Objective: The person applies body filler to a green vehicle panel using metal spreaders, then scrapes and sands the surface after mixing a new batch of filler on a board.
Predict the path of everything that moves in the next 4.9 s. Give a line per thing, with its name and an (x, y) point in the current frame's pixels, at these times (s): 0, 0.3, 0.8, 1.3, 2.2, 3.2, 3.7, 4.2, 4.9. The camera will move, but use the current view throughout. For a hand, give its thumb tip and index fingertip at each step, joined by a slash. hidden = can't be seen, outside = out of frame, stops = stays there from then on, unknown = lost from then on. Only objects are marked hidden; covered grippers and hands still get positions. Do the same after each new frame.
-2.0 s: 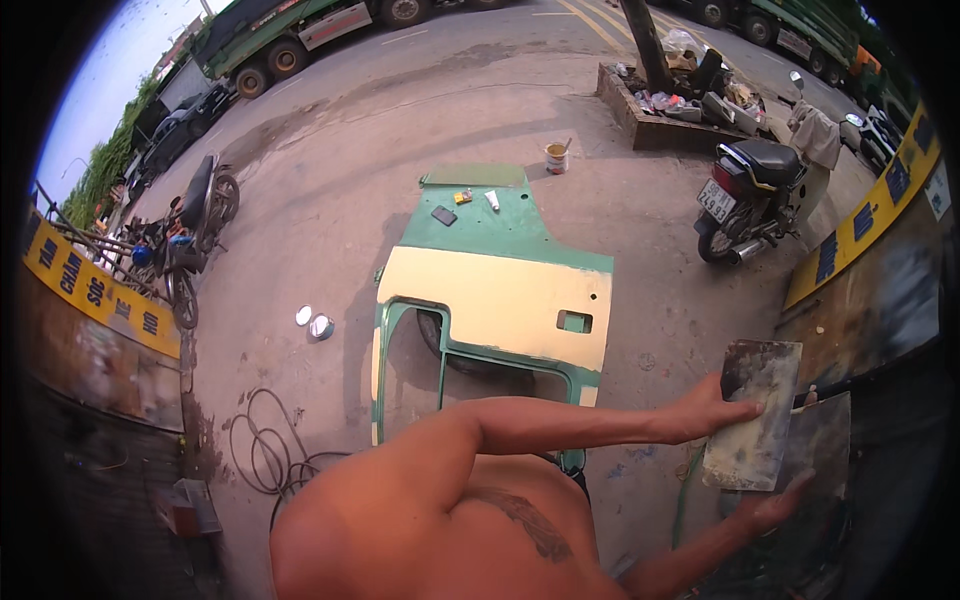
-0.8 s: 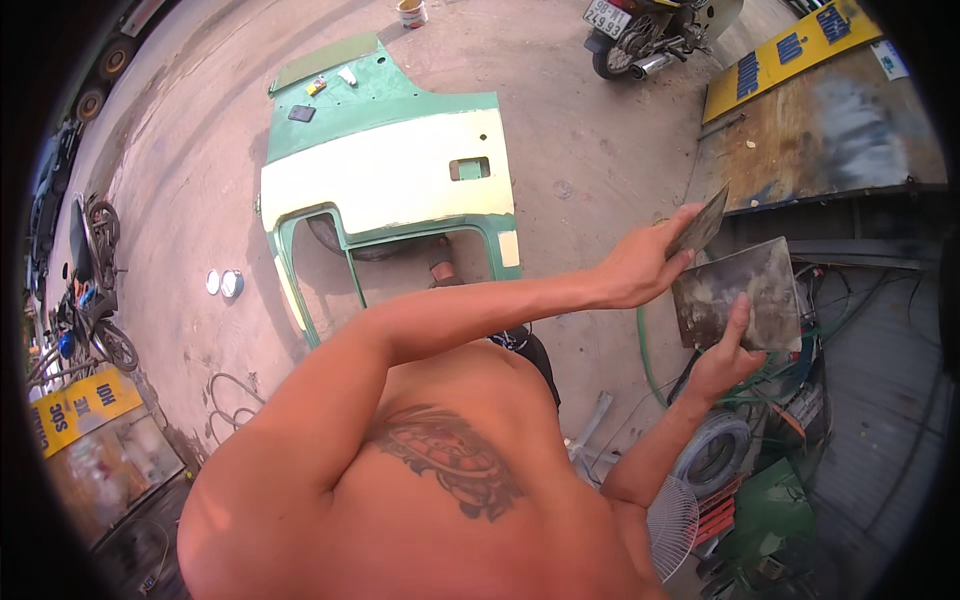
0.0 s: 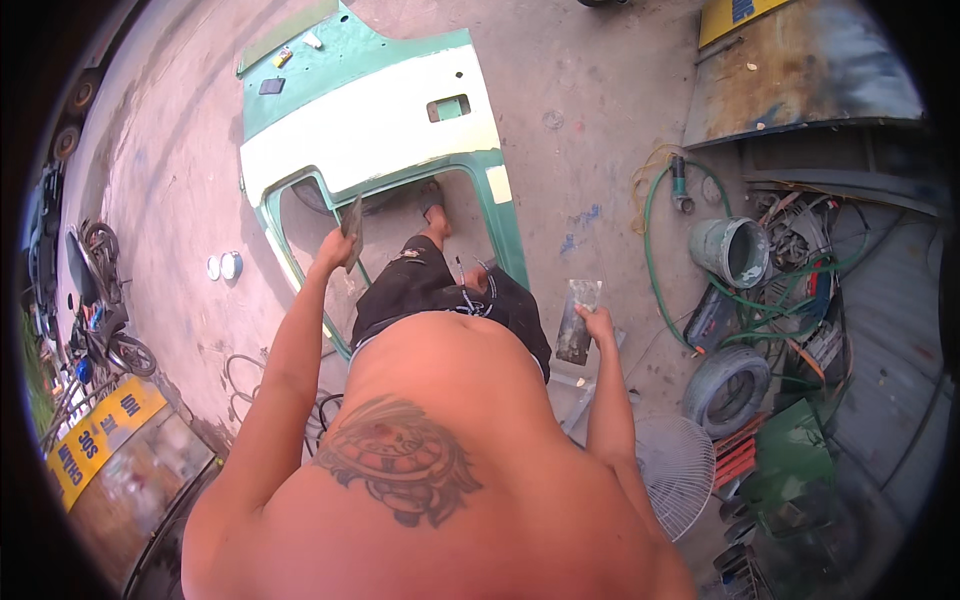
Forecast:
filler-stained metal mixing plate: (351, 232) (325, 281) (330, 274) (372, 410) (358, 430) (321, 130) (454, 75) (462, 37) outside
dark metal spreader: (578, 321) (600, 285) (588, 279) (490, 138) (258, 258) (629, 280) (761, 192) outside outside
left hand: (354, 236)/(349, 232) (327, 283)/(323, 285) (329, 273)/(331, 278) (369, 410)/(382, 412) (352, 427)/(362, 427) (315, 142)/(313, 134) (460, 77)/(446, 88) (462, 36)/(456, 46) outside
right hand: (576, 308)/(580, 310) (595, 270)/(603, 273) (579, 266)/(591, 264) (482, 139)/(484, 132) (247, 262)/(250, 252) (630, 272)/(639, 271) (769, 184)/(773, 185) outside outside

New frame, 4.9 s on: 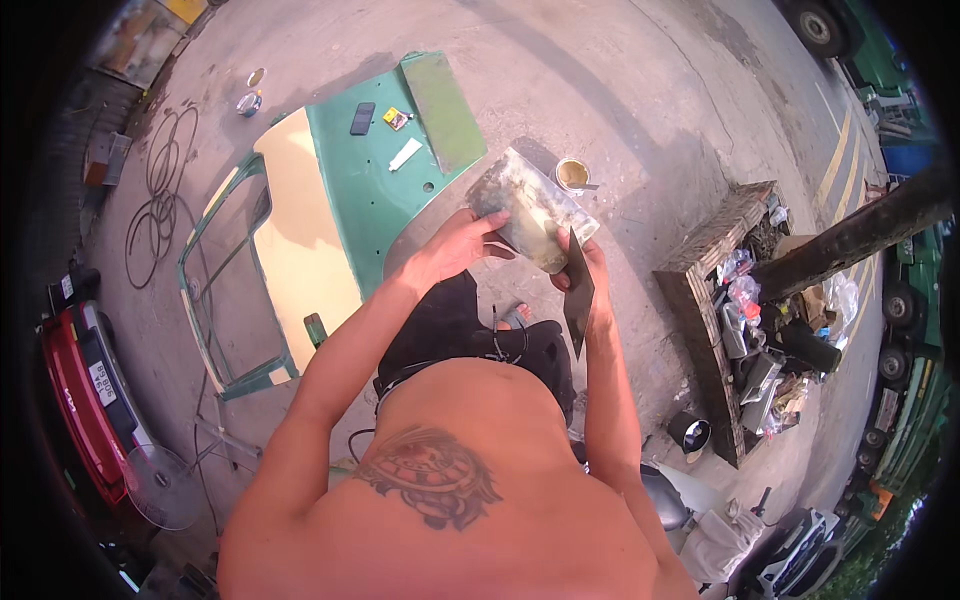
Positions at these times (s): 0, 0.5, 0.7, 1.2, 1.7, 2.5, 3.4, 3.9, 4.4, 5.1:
filler-stained metal mixing plate: (531, 207) (584, 225) (550, 229) (538, 231) (545, 229) (528, 173) (539, 170) (537, 171) (536, 174) (565, 188)
dark metal spreader: (578, 292) (615, 253) (576, 244) (564, 250) (567, 250) (559, 209) (597, 205) (601, 221) (589, 216) (601, 225)
black smartphone: (362, 118) (362, 118) (364, 118) (375, 128) (427, 115) (441, 122) stops
yellow cigarette pack: (394, 118) (394, 118) (394, 118) (394, 118) (439, 114) (432, 107) stops
left hand: (498, 204)/(514, 202) (362, 163)/(343, 159) (366, 141)/(341, 127) (382, 132)/(354, 143) (429, 136)/(414, 111) (511, 156)/(512, 170) (546, 165)/(531, 175) (547, 162)/(531, 171) (541, 159)/(528, 173) (569, 165)/(566, 181)
right hand: (568, 228)/(556, 235) (601, 229)/(599, 241) (564, 225)/(565, 240) (553, 231)/(553, 244) (558, 229)/(555, 242) (538, 186)/(529, 199) (591, 184)/(591, 182) (579, 196)/(580, 200) (584, 196)/(579, 198) (605, 221)/(595, 204)

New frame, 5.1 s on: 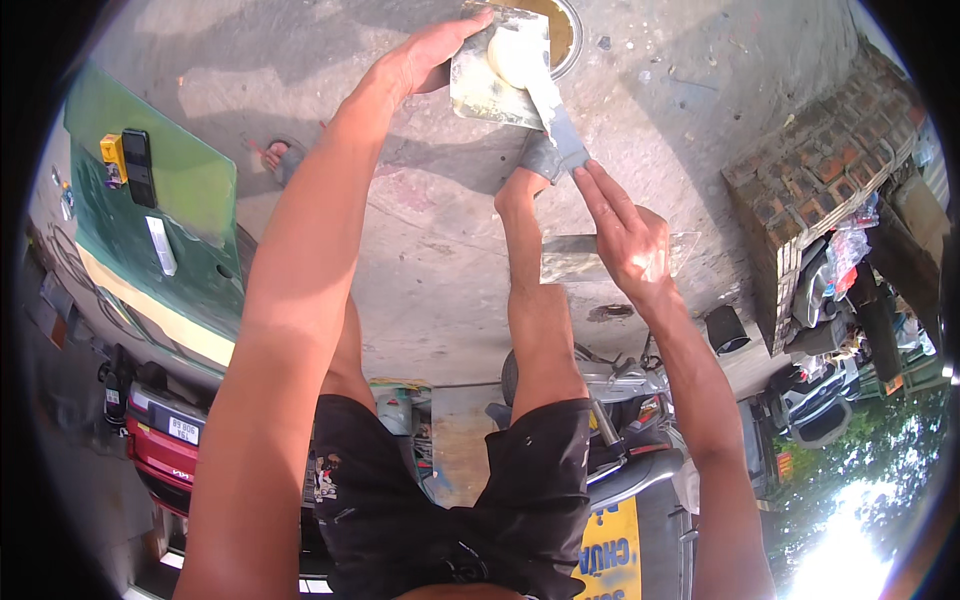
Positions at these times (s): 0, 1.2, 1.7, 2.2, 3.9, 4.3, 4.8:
filler-stained metal mixing plate: (499, 67) (423, 70) (484, 68) (338, 58) (148, 571) hidden (150, 561)
dark metal spreader: (597, 258) (640, 203) (644, 244) (664, 161) hidden hidden (154, 582)
white hardener tube: (161, 244) (161, 244) (161, 244) (161, 244) hidden hidden (149, 593)
long narrow putty knife: (557, 124) (571, 84) (586, 105) (446, 97) hidden hidden hidden
left hand: (493, 3)/(503, 33) (409, 18)/(390, 45) (482, 17)/(494, 41) (322, 98)/(331, 71) (170, 595)/(155, 558) outside/(151, 588) (170, 581)/(151, 546)
right hand: (615, 214)/(584, 171) (631, 121)/(620, 119) (629, 197)/(607, 155) (647, 121)/(665, 95) unknown

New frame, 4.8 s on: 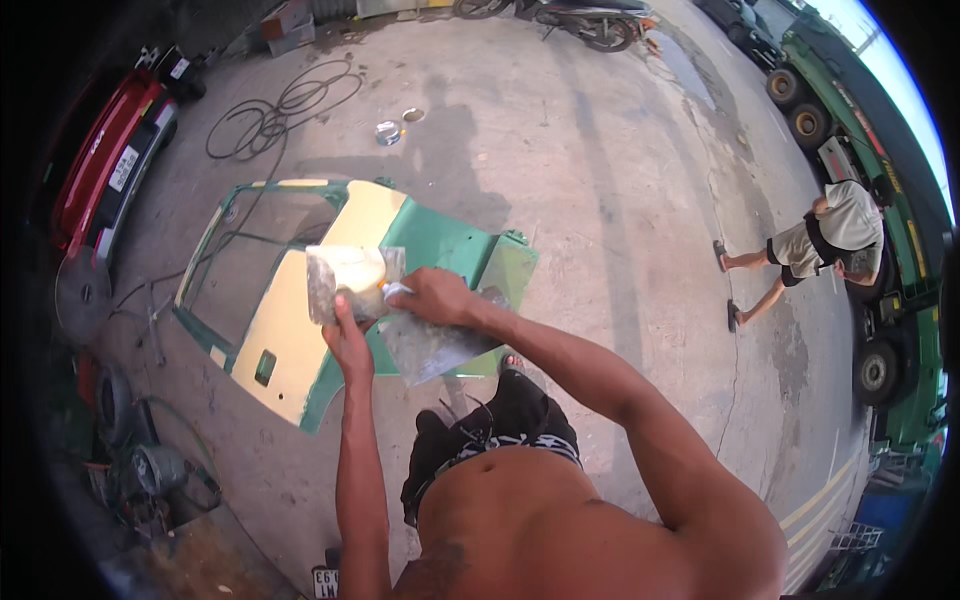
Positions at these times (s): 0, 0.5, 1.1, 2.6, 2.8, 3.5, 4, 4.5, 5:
filler-stained metal mixing plate: (354, 283) (318, 374) (423, 310) (809, 204) (800, 196) (806, 206) (819, 238) (808, 225) (808, 218)
dark metal spreader: (438, 340) (448, 375) (564, 405) (870, 251) (843, 213) (828, 209) (806, 293) (856, 264) (832, 233)
white hardener tube: (396, 292) (436, 345) hidden hidden hidden hidden hidden hidden hidden
left hand: (336, 298)/(346, 288) (299, 387)/(301, 386) (370, 297)/(399, 280) (810, 187)/(809, 193) (798, 168)/(798, 173) (802, 190)/(800, 199) (814, 234)/(813, 233) (810, 201)/(813, 210) (801, 197)/(802, 214)
right hand: (390, 306)/(406, 302) (428, 344)/(440, 353) (554, 379)/(562, 384) (880, 262)/(882, 263) (839, 212)/(843, 213) (828, 227)/(838, 216) (824, 297)/(818, 300) (854, 266)/(855, 270) (820, 238)/(830, 227)

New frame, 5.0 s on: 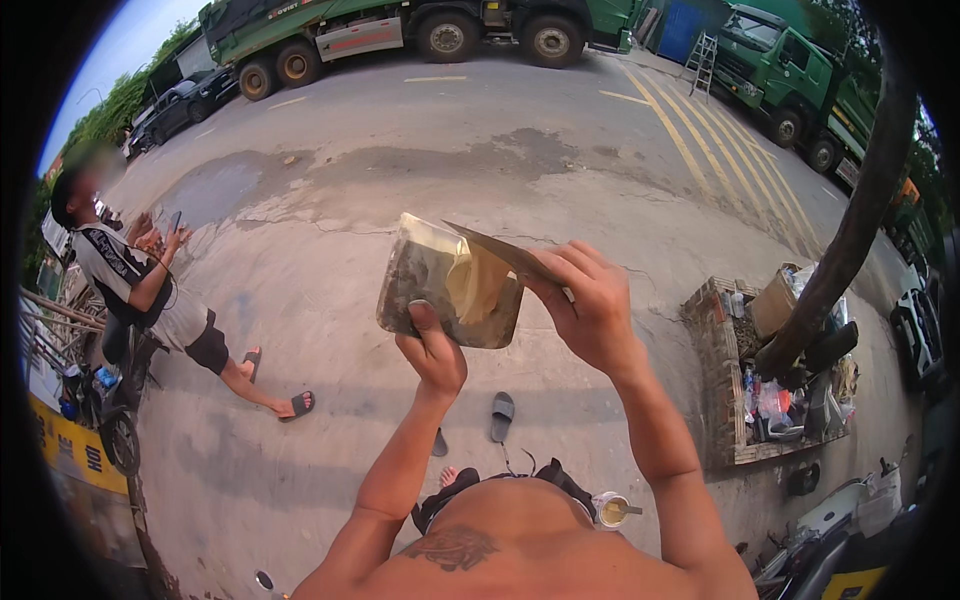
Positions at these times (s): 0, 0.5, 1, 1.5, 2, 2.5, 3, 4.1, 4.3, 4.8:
filler-stained metal mixing plate: (450, 285) (459, 261) (560, 338) (504, 265) (539, 276) (520, 252) (479, 276) (478, 246) (534, 310) (460, 275)
dark metal spreader: (507, 255) (547, 230) (671, 234) (530, 280) (584, 223) (594, 279) (564, 261) (572, 294) (629, 251) (525, 253)
left hand: (408, 306)/(435, 284) (402, 245)/(430, 226) (543, 307)/(549, 282) (472, 271)/(490, 258) (489, 263)/(509, 250) (495, 269)/(495, 242) (439, 262)/(451, 244) (456, 270)/(461, 239) (530, 307)/(533, 281) (424, 281)/(444, 269)
right hand: (511, 299)/(498, 270) (573, 249)/(572, 233) (709, 228)/(694, 216) (565, 294)/(564, 262) (600, 254)/(607, 222) (626, 246)/(617, 243) (568, 286)/(568, 269) (605, 259)/(593, 257) (661, 228)/(649, 221) (543, 280)/(540, 255)

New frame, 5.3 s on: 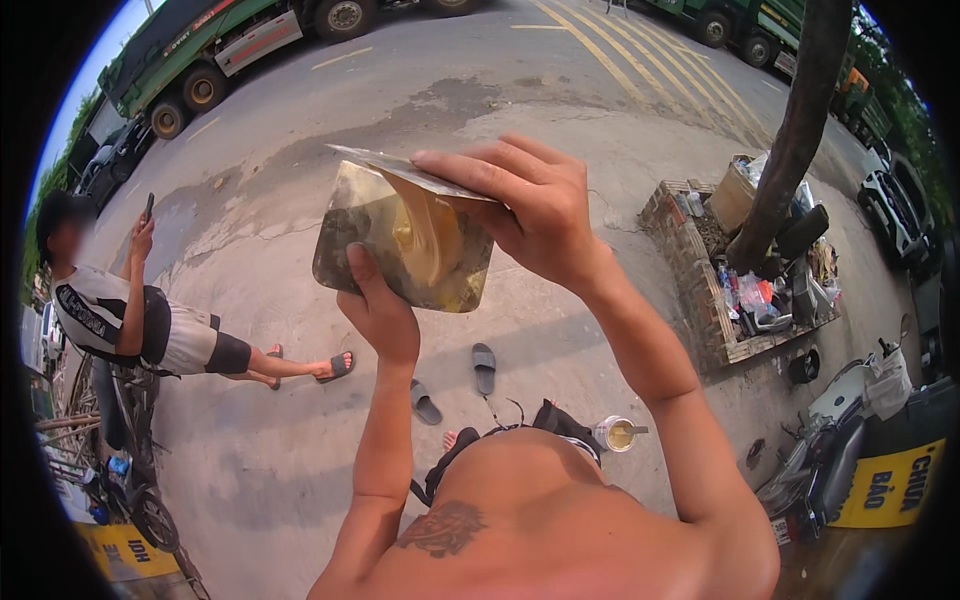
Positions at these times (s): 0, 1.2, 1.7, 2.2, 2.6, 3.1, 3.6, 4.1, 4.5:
filler-stained metal mixing plate: (402, 240) (456, 211) (684, 257) (777, 275) (768, 315) (700, 337) (698, 400) (661, 562) (672, 519)
dark metal spreader: (413, 174) (519, 240) (763, 236) (788, 340) (855, 372) (741, 389) (747, 484) outside (684, 590)
left hand: (344, 256)/(364, 229) (445, 214)/(452, 201) (670, 211)/(666, 211) (767, 262)/(764, 250) (771, 269)/(774, 271) (682, 294)/(695, 311) (714, 350)/(732, 368) (667, 566)/(694, 542) (688, 494)/(698, 480)
right hand: (447, 208)/(428, 172) (533, 272)/(545, 237) (756, 265)/(778, 246) (817, 341)/(811, 333) (867, 393)/(864, 380) (713, 395)/(740, 383) (720, 510)/(738, 511) outside (677, 592)/(695, 582)

